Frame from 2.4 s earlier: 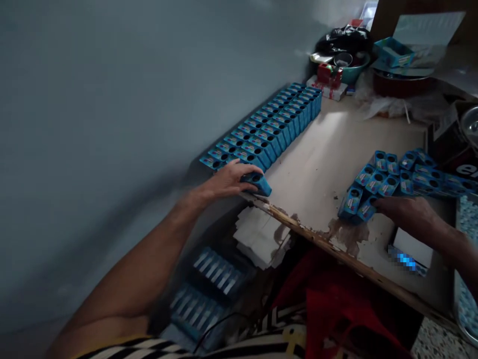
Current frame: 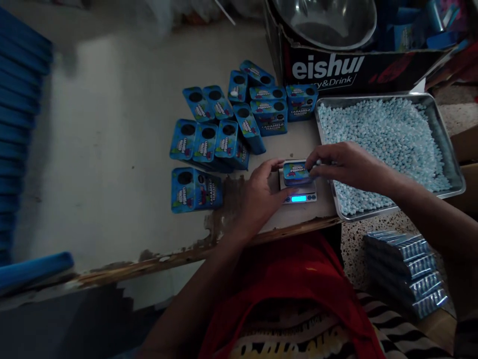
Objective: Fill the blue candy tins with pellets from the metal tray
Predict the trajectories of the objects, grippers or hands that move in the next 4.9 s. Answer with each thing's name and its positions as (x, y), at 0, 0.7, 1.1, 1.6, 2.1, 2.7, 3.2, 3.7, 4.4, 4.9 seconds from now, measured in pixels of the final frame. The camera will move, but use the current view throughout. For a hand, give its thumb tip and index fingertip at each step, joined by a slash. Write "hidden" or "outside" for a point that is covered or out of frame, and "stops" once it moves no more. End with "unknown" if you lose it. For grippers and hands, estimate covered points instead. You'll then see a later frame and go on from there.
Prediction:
blue candy tin: (300, 174) (300, 174) (300, 174) (302, 171) outside hidden hidden (40, 254) stops
blue candy tin: (193, 189) (193, 189) (193, 189) (193, 189) (194, 188) (287, 170) (300, 171) (300, 171) (302, 171) (364, 153)
left hand: (295, 185)/(283, 160) (283, 185)/(267, 157) (284, 188)/(266, 160) (309, 181)/(304, 158) outside unknown
right hand: (308, 172)/(305, 170) (351, 156)/(354, 153) (310, 144)/(315, 150) (312, 155)/(312, 154) (225, 178)/(210, 176) (299, 170)/(305, 170) (352, 151)/(360, 165) (334, 160)/(337, 161) (334, 152)/(332, 148) unknown

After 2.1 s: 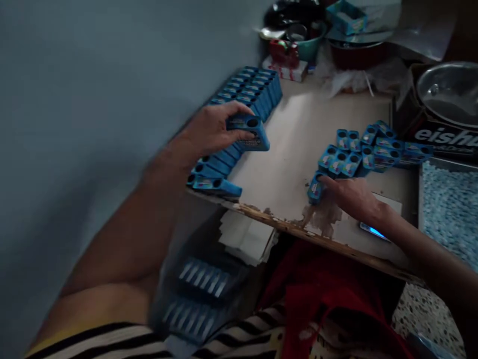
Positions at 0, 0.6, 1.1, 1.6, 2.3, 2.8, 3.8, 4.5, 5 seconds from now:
blue candy tin: (249, 131) hidden hidden (242, 188) stops
blue candy tin: (317, 187) (383, 203) (394, 208) (394, 208) (390, 209) (475, 220) (393, 212) stops
right hand: (334, 189)/(322, 184) (393, 207)/(394, 209) (455, 213)/(461, 230) (439, 214)/(438, 216) (436, 207)/(434, 203) unknown

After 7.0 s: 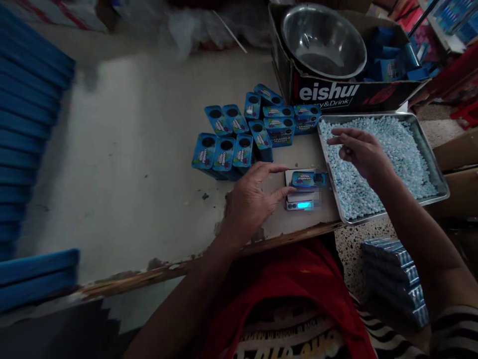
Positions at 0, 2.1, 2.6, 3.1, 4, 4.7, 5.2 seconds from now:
blue candy tin: (308, 181) outside hidden hidden (42, 243) stops
left hand: (293, 186)/(288, 169) (17, 242)/(34, 229) unknown
right hand: (330, 135)/(327, 135) (361, 163)/(363, 167) (347, 186)/(349, 179) (376, 150)/(378, 157) (356, 152)/(360, 162) (323, 178)/(315, 178) (326, 163)/(331, 162)

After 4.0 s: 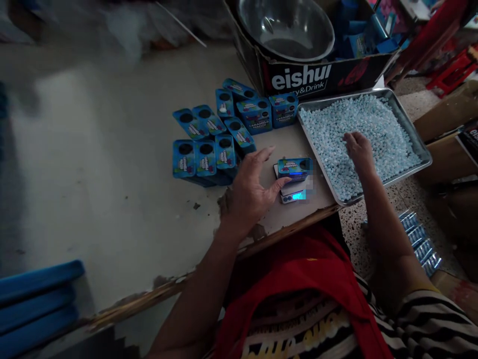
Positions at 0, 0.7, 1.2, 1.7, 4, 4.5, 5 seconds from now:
blue candy tin: (294, 170) (294, 170) (294, 170) (294, 170) hidden hidden (8, 259)
blue candy tin: (240, 137) (240, 137) (240, 137) (240, 137) (309, 164) (291, 170) (291, 170)
left hand: (285, 176)/(274, 149) (271, 189)/(255, 161) (265, 190)/(255, 165) (272, 192)/(266, 171) unknown
right hand: (339, 133)/(345, 143) (311, 163)/(303, 165) (311, 148)/(315, 147) (335, 144)/(336, 151) (310, 166)/(311, 166) (329, 154)/(334, 155) (342, 166)/(342, 162)

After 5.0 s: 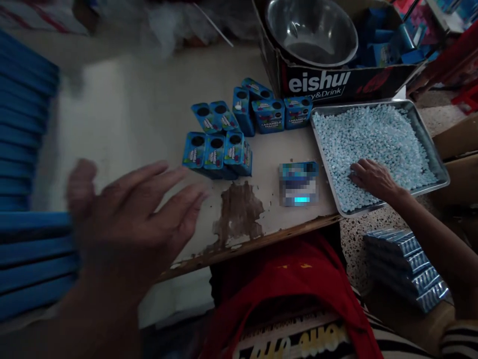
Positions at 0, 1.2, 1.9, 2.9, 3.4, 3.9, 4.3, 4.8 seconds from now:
blue candy tin: (298, 173) (299, 173) (305, 157) (5, 185) (13, 192) (25, 201) (38, 212) (38, 212)
blue candy tin: (236, 153) (236, 153) (236, 153) (260, 148) (304, 173) stops
right hand: (351, 175)/(351, 171) (349, 159)/(347, 158) (327, 163)/(324, 162) (266, 145)/(272, 146) (308, 177)/(310, 178) (342, 173)/(339, 158) (359, 163)/(361, 163) (352, 160)/(358, 158)

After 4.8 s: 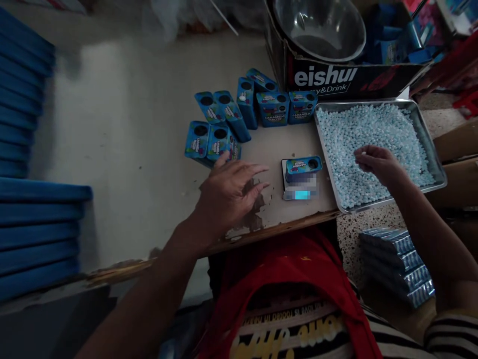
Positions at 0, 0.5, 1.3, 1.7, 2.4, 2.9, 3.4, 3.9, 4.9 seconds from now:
left hand: (263, 180)/(269, 172) (262, 180)/(267, 168) (260, 178)/(264, 164) (260, 157)/(270, 149) (315, 141)/(332, 119) (323, 153)/(341, 134) (277, 152)/(283, 139) (284, 152)/(287, 142) (272, 184)/(271, 154)
right hand: (354, 157)/(359, 156) (320, 161)/(314, 163) (317, 164)/(311, 159) (326, 149)/(336, 145) (334, 144)/(329, 146) (325, 153)/(326, 156) (322, 157)/(313, 158) (351, 173)/(347, 172) (305, 161)/(309, 164)

